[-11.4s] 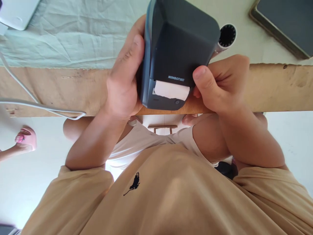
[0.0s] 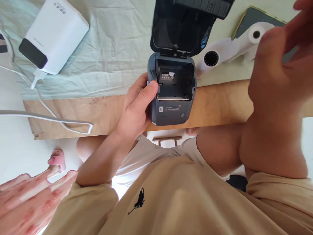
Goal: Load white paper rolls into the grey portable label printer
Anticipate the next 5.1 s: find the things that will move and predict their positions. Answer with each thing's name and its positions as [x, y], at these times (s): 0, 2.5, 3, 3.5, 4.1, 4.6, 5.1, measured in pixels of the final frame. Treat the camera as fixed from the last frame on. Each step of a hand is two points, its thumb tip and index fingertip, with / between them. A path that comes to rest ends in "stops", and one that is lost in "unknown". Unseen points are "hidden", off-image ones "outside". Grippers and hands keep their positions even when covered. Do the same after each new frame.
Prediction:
grey portable label printer: [173, 86] hidden [170, 80] [173, 82] [172, 88] stops
thick white paper roll with narrow core: [247, 40] [187, 79] [173, 90] [173, 99] [172, 110] stops

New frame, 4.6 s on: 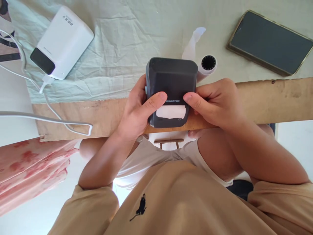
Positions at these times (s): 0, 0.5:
left hand: [161, 76]/[165, 84] [173, 73]/[166, 75]

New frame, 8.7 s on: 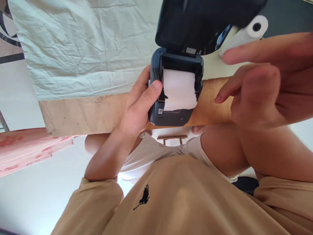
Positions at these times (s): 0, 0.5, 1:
thin white paper roll with wide black core: [182, 99] [184, 96] [291, 38]

